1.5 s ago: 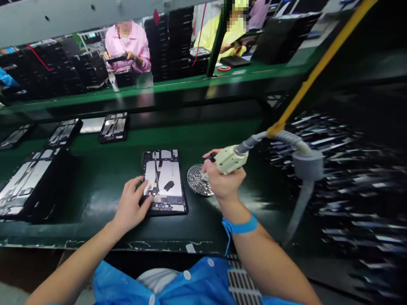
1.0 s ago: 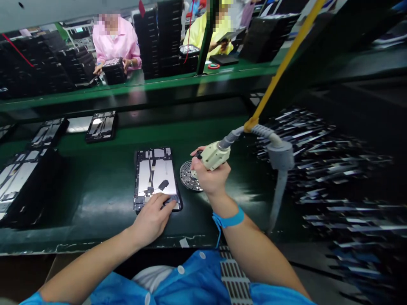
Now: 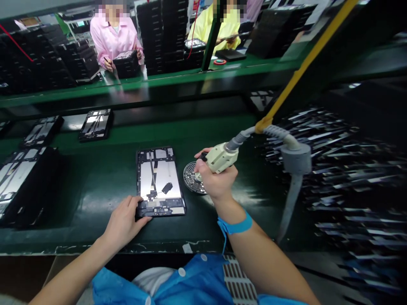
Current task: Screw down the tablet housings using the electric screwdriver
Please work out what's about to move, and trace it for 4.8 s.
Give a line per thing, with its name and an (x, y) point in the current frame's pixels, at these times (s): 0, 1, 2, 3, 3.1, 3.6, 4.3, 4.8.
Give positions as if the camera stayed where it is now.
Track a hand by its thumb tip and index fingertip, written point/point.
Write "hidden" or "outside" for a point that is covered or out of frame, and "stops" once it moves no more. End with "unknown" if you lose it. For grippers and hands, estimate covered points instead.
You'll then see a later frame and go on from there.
pale green electric screwdriver: (220, 158) (221, 157) (223, 159) (213, 152) (213, 151) (185, 170) (214, 157) (223, 146)
open black tablet housing: (160, 181) (162, 180) (161, 180) (158, 164) stops
left hand: (145, 214)/(142, 201) (156, 210)/(162, 207) (155, 217)/(165, 213) (159, 196)/(163, 193) stops
right hand: (197, 160)/(201, 153) (198, 161)/(201, 154) (199, 161)/(203, 154) (192, 154)/(199, 148) (193, 153)/(199, 147) (162, 175)/(167, 164) (187, 158)/(191, 151) (200, 147)/(208, 142)

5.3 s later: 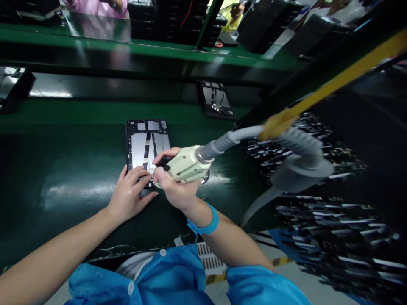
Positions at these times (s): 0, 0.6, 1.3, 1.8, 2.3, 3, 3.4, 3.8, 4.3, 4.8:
pale green electric screwdriver: (186, 164) (175, 169) (252, 145) (244, 156) (237, 165) (244, 159) (247, 149) (221, 138) (225, 143) (225, 141)
open black tablet housing: (149, 152) (148, 150) (117, 98) (91, 94) stops
open black tablet housing: (216, 98) (216, 98) (216, 98) (216, 98) (236, 93) (184, 117) (156, 129) (144, 154) (148, 157) (148, 155)
left hand: (153, 189)/(154, 177) (150, 187)/(154, 177) (113, 120)/(114, 115) (180, 104)/(175, 101) (190, 102)/(185, 100) unknown
right hand: (158, 169)/(164, 155) (149, 175)/(154, 165) (223, 142)/(230, 137) unknown

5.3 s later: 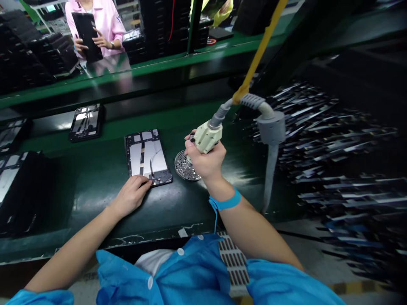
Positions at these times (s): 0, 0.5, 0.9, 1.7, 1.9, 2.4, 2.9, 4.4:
pale green electric screwdriver: (207, 137) (209, 136) (205, 140) (206, 140) (206, 137) (170, 158) (167, 164) (184, 147)
open black tablet housing: (147, 158) (147, 157) (148, 160) (146, 157) (146, 156) (141, 155) (141, 154) (137, 154)
left hand: (147, 188)/(155, 182) (150, 186)/(154, 181) (152, 190)/(156, 187) (152, 187)/(156, 185) (153, 185)/(156, 183) (154, 183)/(158, 182) (153, 184)/(159, 182) (156, 187)/(156, 177)
right hand: (186, 142)/(190, 135) (187, 142)/(190, 135) (184, 143)/(189, 136) (185, 143)/(191, 136) (186, 140)/(192, 134) (150, 164)/(154, 154) (148, 171)/(150, 163) (161, 151)/(166, 143)

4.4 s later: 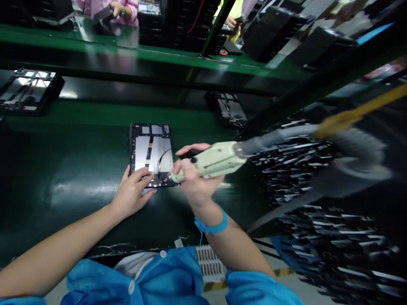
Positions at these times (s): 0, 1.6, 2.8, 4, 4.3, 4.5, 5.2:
pale green electric screwdriver: (216, 160) (225, 155) (222, 175) (223, 150) (228, 151) (226, 152) (232, 154)
open black tablet housing: (153, 155) (145, 142) (86, 97) stops
open black tablet housing: (229, 109) (229, 109) hidden (162, 191) (161, 191) (159, 188) (161, 163)
left hand: (153, 189)/(154, 178) (138, 168)/(149, 162) unknown
right hand: (184, 157)/(191, 149) (200, 156)/(201, 150) (212, 178)/(222, 166) (199, 151)/(203, 145) (203, 151)/(208, 143) (202, 153)/(206, 146) (206, 151)/(213, 144)

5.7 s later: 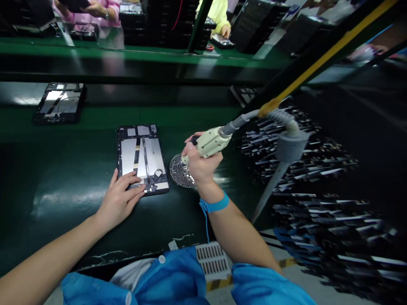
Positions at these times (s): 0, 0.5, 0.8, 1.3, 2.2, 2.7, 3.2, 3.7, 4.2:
pale green electric screwdriver: (212, 142) (223, 141) (187, 159) (180, 168) (222, 140) (222, 138) (188, 162) (170, 169) (181, 163)
open black tablet housing: (141, 159) (136, 160) (126, 160) (125, 159) (139, 158) (138, 158) (130, 159) (126, 157) (124, 152)
left hand: (141, 192)/(146, 188) (145, 189)/(150, 186) (146, 187)/(151, 184) (145, 188)/(151, 184) (143, 189)/(149, 186) (143, 189)/(149, 187) (146, 193)/(149, 183) (145, 192)/(150, 183) (144, 180)/(145, 171)
right hand: (189, 143)/(196, 136) (192, 139)/(199, 134) (160, 162)/(167, 151) (152, 172)/(159, 160) (200, 139)/(207, 134) (199, 137)/(206, 133) (160, 163)/(167, 151) (143, 174)/(148, 160) (154, 165)/(160, 153)

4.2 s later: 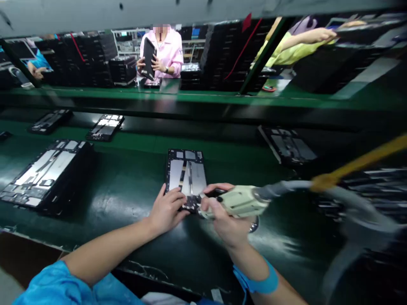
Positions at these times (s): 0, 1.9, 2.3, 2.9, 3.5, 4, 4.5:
pale green electric screwdriver: (238, 202) hidden (309, 187) (280, 195) (280, 195) (281, 196) (283, 198)
open black tablet housing: (186, 179) (150, 134) stops
open black tablet housing: (287, 145) (229, 155) (186, 209) (193, 216) (200, 213) (201, 213) (197, 211)
left hand: (186, 209)/(188, 199) (206, 149)/(199, 141) (164, 201)/(157, 187) (179, 247)/(188, 237) (175, 240)/(188, 226) (177, 239)/(184, 242) (174, 249)/(188, 246)

